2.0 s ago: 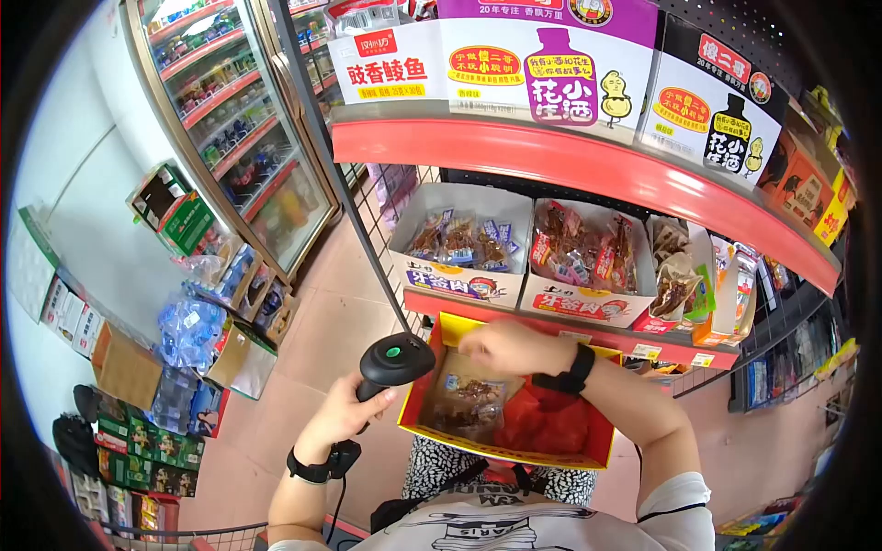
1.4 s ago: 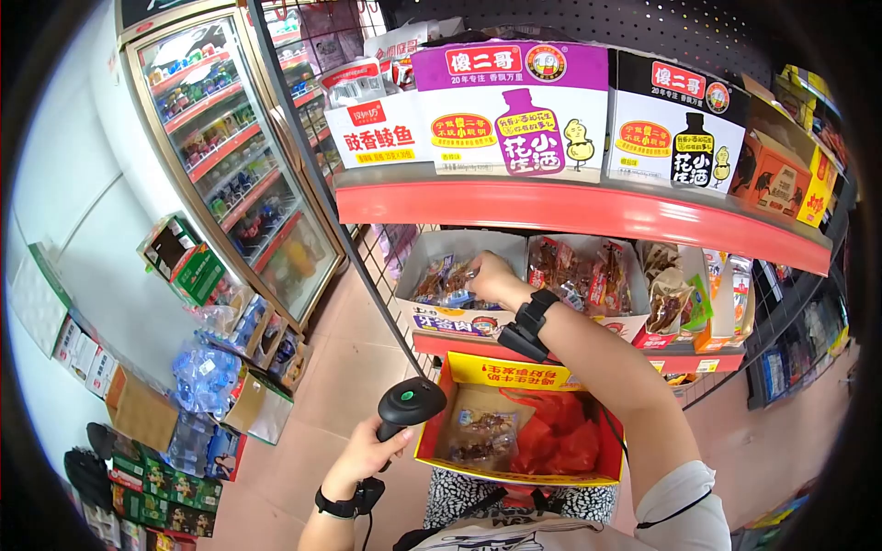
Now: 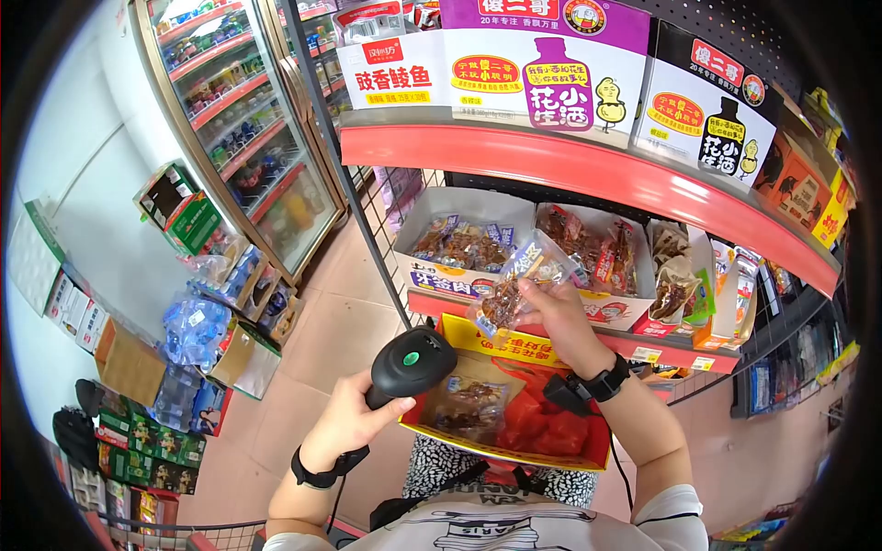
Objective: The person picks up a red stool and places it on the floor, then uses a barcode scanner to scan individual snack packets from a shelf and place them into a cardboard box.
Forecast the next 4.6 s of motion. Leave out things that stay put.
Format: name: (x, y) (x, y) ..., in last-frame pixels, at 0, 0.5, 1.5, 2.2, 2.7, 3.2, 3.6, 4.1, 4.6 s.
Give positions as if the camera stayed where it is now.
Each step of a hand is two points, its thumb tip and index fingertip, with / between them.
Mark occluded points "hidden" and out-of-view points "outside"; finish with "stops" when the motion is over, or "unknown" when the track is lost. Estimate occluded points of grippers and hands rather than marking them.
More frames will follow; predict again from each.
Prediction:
clear purple meat snack packet: (522, 285) (512, 301) (476, 402) stops
clear purple meat snack packet: hidden hidden hidden hidden (510, 201) (548, 286) (565, 271) (538, 301) (506, 335)
left hand: (410, 401)/(406, 387) (421, 410)/(418, 389) (400, 400)/(393, 391) (405, 405)/(399, 402) (407, 405)/(400, 398) (411, 402)/(407, 393) (408, 403)/(409, 396) (417, 403)/(422, 391) (411, 382)/(425, 380)
right hand: (523, 283)/(513, 276) (520, 295)/(508, 293) (481, 354)/(467, 344) (488, 267)/(493, 239) (549, 208)/(551, 196) (563, 244)/(561, 241) (583, 245)/(584, 243) (562, 265)/(564, 263) (516, 327)/(512, 326)

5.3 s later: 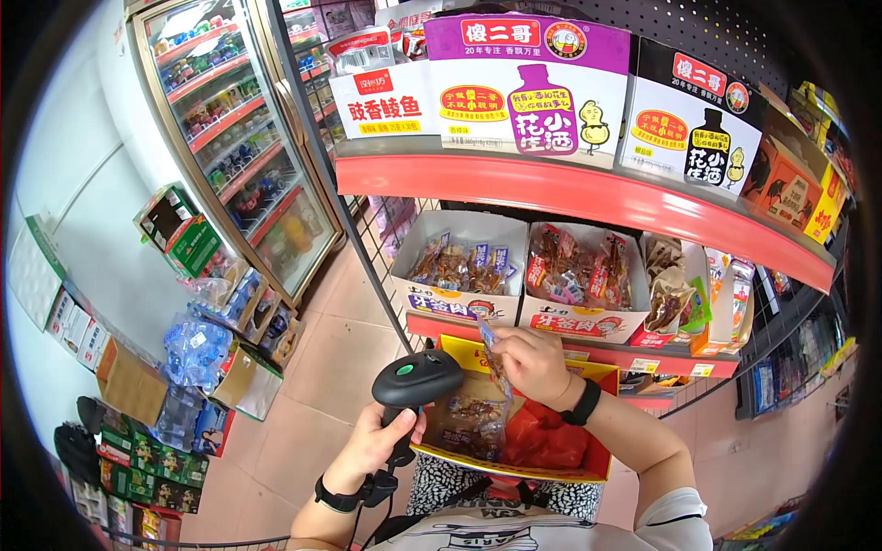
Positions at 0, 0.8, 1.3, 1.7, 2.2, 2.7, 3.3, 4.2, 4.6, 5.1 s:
black handheld barcode scanner: (416, 380) (396, 379) (383, 382) (392, 380) (403, 378) (387, 366) (400, 378) (416, 391) stops
clear purple meat snack packet: (495, 358) (477, 421) stops
clear purple meat snack packet: hidden (446, 268) (444, 262) (473, 263) (464, 282) (437, 399) (522, 298) (511, 314) stops
left hand: (413, 411)/(427, 406) (397, 408)/(409, 402) (384, 409)/(398, 405) (393, 407)/(404, 403) (404, 407)/(415, 399) (377, 396)/(399, 380) (402, 412)/(414, 399) (416, 427)/(418, 408) (416, 430)/(414, 421) (415, 426)/(412, 422)
right hand: (504, 352)/(505, 351) (465, 283)/(460, 271) (451, 268)/(457, 272) (480, 271)/(488, 270) (521, 303)/(520, 290) (460, 404)/(450, 396) (520, 317)/(514, 323) stops

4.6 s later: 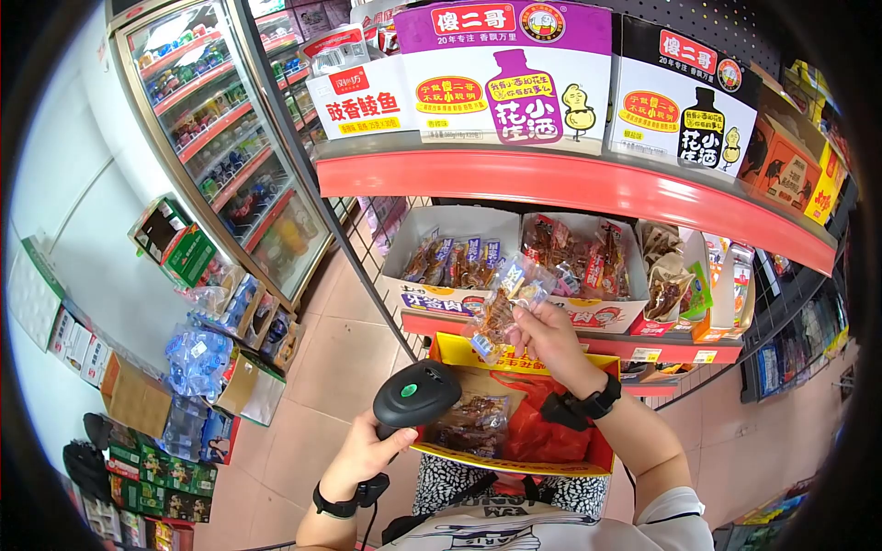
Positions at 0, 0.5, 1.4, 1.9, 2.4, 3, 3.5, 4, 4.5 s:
black handheld barcode scanner: (415, 395) (414, 393) (401, 391) (394, 394) (386, 401) (400, 398) stops
clear purple meat snack packet: (509, 307) (506, 307) (475, 377) (471, 421) stops
clear purple meat snack packet: hidden hidden hidden hidden (423, 262) (484, 250) (485, 246) (474, 314) (462, 363)
left hand: (414, 431)/(412, 423) (412, 427)/(410, 423) (402, 426)/(402, 419) (396, 427)/(398, 416) (387, 435)/(388, 427) (400, 431)/(400, 426) stops
right hand: (518, 311)/(510, 321) (519, 310)/(510, 321) (484, 365)/(478, 372) (451, 313)/(443, 294) (420, 269)/(422, 276) (501, 231)/(510, 226) (540, 227)/(537, 229) (502, 283)/(510, 291) (484, 336)/(486, 340)

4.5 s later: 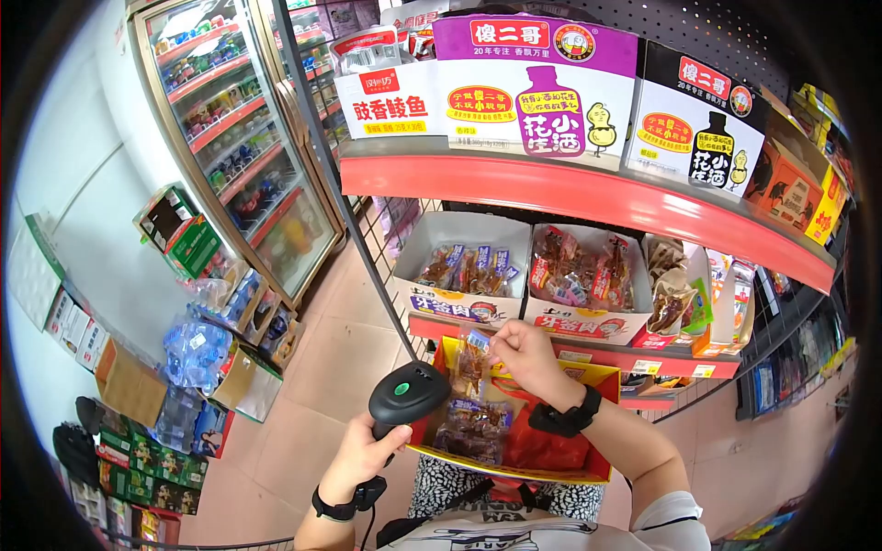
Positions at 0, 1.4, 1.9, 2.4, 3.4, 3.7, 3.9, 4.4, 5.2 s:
black handheld barcode scanner: (408, 394) (408, 398) (409, 397) (409, 398) (401, 393) (399, 393) (398, 396) (378, 404) (384, 396)
clear purple meat snack packet: (471, 366) (469, 370) (469, 372) (468, 371) (467, 399) (472, 427) stops
clear purple meat snack packet: hidden hidden hidden hidden hidden (434, 268) (434, 268) (446, 264) (470, 258)
left hand: (407, 429)/(406, 424) (409, 432)/(408, 429) (409, 431)/(408, 430) (408, 431)/(408, 431) (400, 425)/(405, 417) (399, 426)/(402, 416) (398, 428)/(399, 423) (378, 434)/(380, 433) (384, 428)/(386, 427)
right hand: (492, 342)/(494, 346) (488, 349)/(493, 350) (486, 348)/(491, 354) (487, 347)/(489, 350) (474, 374)/(479, 377) (467, 349)/(468, 349) (467, 274)/(461, 268) (441, 279)/(421, 275) (502, 227)/(491, 227)

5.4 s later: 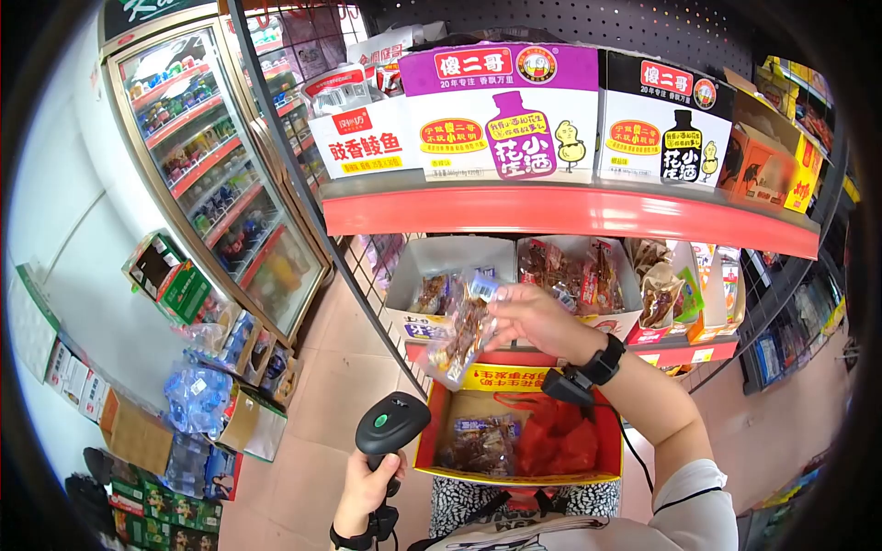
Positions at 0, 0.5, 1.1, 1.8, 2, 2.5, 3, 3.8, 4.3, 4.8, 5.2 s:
black handheld barcode scanner: (391, 424) (405, 421) (405, 419) (403, 419) (404, 419) (409, 420) (402, 423) (393, 427) (396, 421) (393, 416) (399, 411)
clear purple meat snack packet: (464, 329) (458, 387) (458, 391) (461, 388) (460, 389) (471, 437) stops
clear purple meat snack packet: hidden (430, 294) (430, 294) (430, 294) (430, 294) (430, 294) (429, 296) (425, 288) (456, 276) (474, 368) (473, 369)
left hand: (397, 454)/(399, 450) (411, 451)/(413, 443) (411, 448)/(413, 445) (410, 447)/(413, 443) (409, 448)/(413, 444) (413, 448)/(417, 436) (408, 452)/(409, 452) (398, 455)/(401, 451) (401, 451)/(404, 448) (399, 446)/(403, 437) (404, 438)/(413, 433)
right hand: (491, 303)/(481, 307) (470, 376)/(465, 379) (468, 383)/(458, 379) (470, 384)/(460, 377) (470, 384)/(459, 379) (488, 423)/(466, 409) (444, 295)/(431, 291) (413, 295)/(416, 298) (475, 300)/(464, 290) (515, 367)/(503, 366) (515, 382)/(502, 377)

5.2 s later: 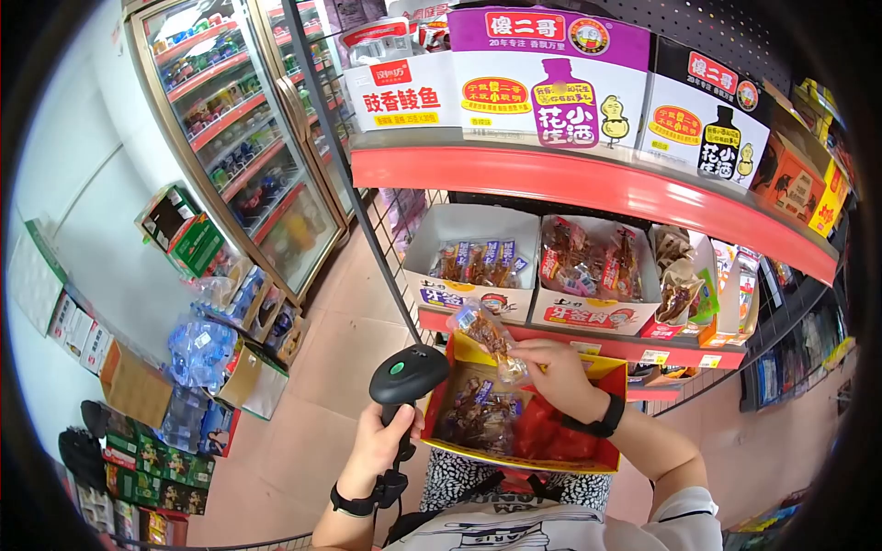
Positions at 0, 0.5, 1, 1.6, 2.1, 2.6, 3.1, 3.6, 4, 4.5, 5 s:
clear purple meat snack packet: (488, 340) (475, 344) (482, 347) (469, 408) (481, 417) stops
clear purple meat snack packet: (491, 263) (491, 263) (491, 263) (491, 263) (481, 265) (472, 266) (472, 266) (474, 268) (476, 269) (480, 228) (483, 330)
right hand: (527, 359)/(515, 352) (517, 374)/(503, 362) (520, 371)/(508, 363) (480, 406)/(469, 397) (494, 274)/(471, 264) (490, 278)/(466, 273) (491, 282)/(473, 272) (490, 278)/(473, 268) (490, 273)/(487, 272) (487, 222)/(485, 220) (494, 323)/(490, 330)

